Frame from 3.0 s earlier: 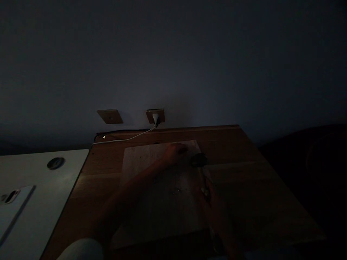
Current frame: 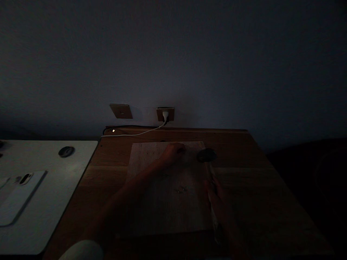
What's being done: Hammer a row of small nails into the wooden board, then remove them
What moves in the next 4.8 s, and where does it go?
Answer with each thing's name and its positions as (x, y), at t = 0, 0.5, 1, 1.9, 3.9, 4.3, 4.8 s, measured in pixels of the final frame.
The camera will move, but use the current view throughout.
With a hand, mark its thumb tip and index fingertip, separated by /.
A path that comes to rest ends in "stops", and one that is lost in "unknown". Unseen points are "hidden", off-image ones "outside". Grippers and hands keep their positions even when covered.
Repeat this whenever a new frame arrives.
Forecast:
black-headed mallet with pale handle: (210, 177) (206, 173) (202, 170) (198, 171) (203, 174) (201, 173) (197, 171)
left hand: (181, 153)/(185, 153) (183, 153)/(187, 147) (181, 154)/(187, 144) (171, 180)/(172, 177) (176, 152)/(180, 150) stops

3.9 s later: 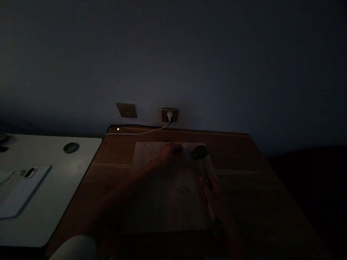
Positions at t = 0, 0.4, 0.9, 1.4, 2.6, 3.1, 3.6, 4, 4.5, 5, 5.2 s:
black-headed mallet with pale handle: (205, 175) (203, 174) (199, 172) (194, 170) (200, 173) (194, 172) (187, 170) (192, 170) (198, 171) stops
left hand: (178, 152)/(182, 151) (178, 153)/(181, 152) (179, 153)/(182, 153) (177, 155)/(179, 145) (171, 153)/(175, 151) (172, 153)/(175, 151) (171, 154)/(174, 144) (172, 183)/(173, 183) (179, 181)/(179, 182) (166, 162)/(168, 162) (164, 161)/(167, 161)
right hand: (200, 176)/(201, 171) (197, 176)/(198, 171) (194, 174)/(195, 169) (189, 172)/(190, 166) (195, 175)/(196, 169) (189, 174)/(188, 169) (181, 173)/(181, 166) (185, 171)/(186, 166) (191, 172)/(193, 167) stops

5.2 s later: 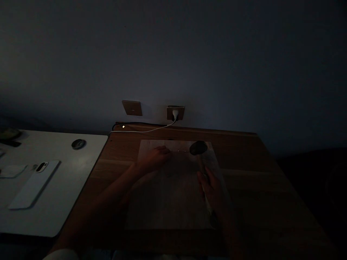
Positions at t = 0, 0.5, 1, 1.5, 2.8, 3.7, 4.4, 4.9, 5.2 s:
black-headed mallet with pale handle: (204, 171) (203, 171) (204, 170) (203, 170) (190, 168) (186, 168) (196, 171) stops
left hand: (168, 159)/(172, 160) (165, 152)/(168, 151) (168, 150)/(172, 149) (171, 150)/(175, 149) (169, 151)/(174, 147) (165, 156)/(167, 154) (166, 160)/(168, 161) (165, 153)/(171, 152) (165, 150)/(168, 149)
right hand: (197, 172)/(198, 167) (197, 173)/(198, 168) (198, 172)/(199, 167) (197, 172)/(198, 168) (183, 170)/(182, 167) (180, 170)/(181, 164) (190, 172)/(191, 167) stops

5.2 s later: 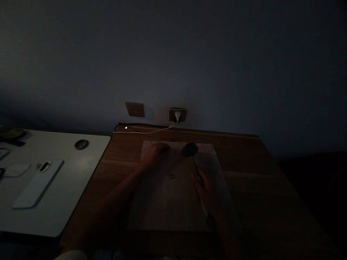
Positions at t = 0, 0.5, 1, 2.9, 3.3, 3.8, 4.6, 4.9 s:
black-headed mallet with pale handle: (197, 172) (195, 172) (195, 172) hidden hidden (186, 169) stops
left hand: (167, 151)/(170, 150) (166, 152)/(169, 151) (167, 151)/(170, 151) (163, 157)/(167, 151) (169, 177)/(169, 175) (162, 174)/(163, 175) (153, 177)/(158, 172) (161, 176)/(163, 174)

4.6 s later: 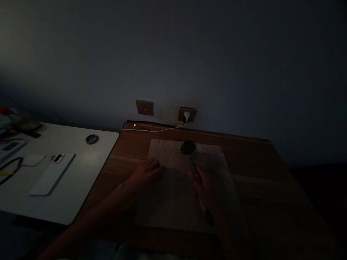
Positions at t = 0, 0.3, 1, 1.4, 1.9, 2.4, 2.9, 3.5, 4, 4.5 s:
black-headed mallet with pale handle: (195, 170) (195, 170) (198, 172) (196, 172) (185, 167) (189, 167) (193, 169) (183, 167) (180, 166) (205, 193)
left hand: (160, 176)/(165, 171) (168, 175)/(169, 173) (169, 152)/(173, 150) (169, 152)/(173, 151) (168, 152)/(172, 143) (176, 178)/(178, 177) (165, 153)/(170, 153) (163, 152)/(167, 146) (163, 152)/(165, 143) (159, 150)/(163, 137)
right hand: (189, 172)/(189, 167) (189, 172)/(190, 166) (193, 174)/(191, 168) (190, 173)/(190, 167) (180, 168)/(179, 163) (183, 168)/(183, 161) (188, 170)/(187, 164) (178, 169)/(177, 163) (174, 170)/(173, 165) (203, 194)/(197, 186)

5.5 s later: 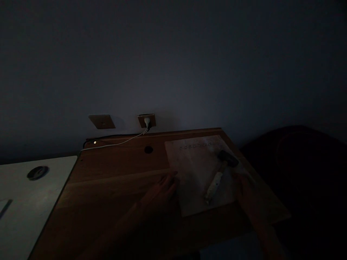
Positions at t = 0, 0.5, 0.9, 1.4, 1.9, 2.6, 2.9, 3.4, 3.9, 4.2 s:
black-headed mallet with pale handle: (220, 172) (220, 172) (220, 172) (220, 172) (177, 186) (180, 186) stops
light wooden board: (203, 170) (217, 167) (194, 170) (155, 184) (154, 185) (155, 188) stops
left hand: (175, 196)/(179, 183) (195, 192)/(199, 180) (166, 191)/(169, 180) (114, 210)/(123, 195) (134, 209)/(136, 189) (128, 166)/(132, 158) (129, 162)/(136, 158) (134, 161)/(138, 164) (130, 151)/(130, 154) (139, 160)/(140, 160)

